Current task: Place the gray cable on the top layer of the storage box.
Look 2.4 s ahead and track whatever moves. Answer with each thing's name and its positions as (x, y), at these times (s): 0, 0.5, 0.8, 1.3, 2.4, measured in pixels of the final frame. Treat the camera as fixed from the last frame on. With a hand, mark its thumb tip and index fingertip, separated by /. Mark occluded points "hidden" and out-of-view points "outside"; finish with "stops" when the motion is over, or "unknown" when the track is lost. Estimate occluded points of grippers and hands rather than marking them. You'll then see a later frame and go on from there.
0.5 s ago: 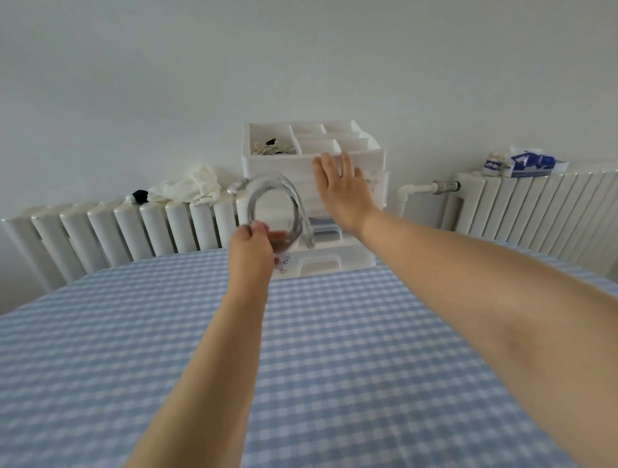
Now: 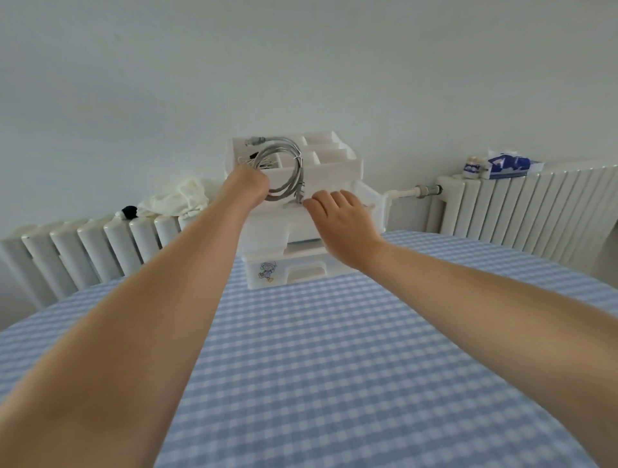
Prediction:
coiled gray cable: (278, 170) (296, 205) (299, 209) (300, 208) hidden
translucent white plastic drawer: (301, 220) (307, 233) (307, 234) (307, 233) (291, 208)
left hand: (252, 173)/(248, 176) (265, 201)/(264, 205) (272, 218)/(267, 225) (282, 217)/(287, 221) (269, 193)/(267, 190)
right hand: (328, 212)/(315, 205) (335, 228)/(316, 210) (329, 238)/(316, 213) (330, 237)/(316, 213) (318, 219)/(303, 184)

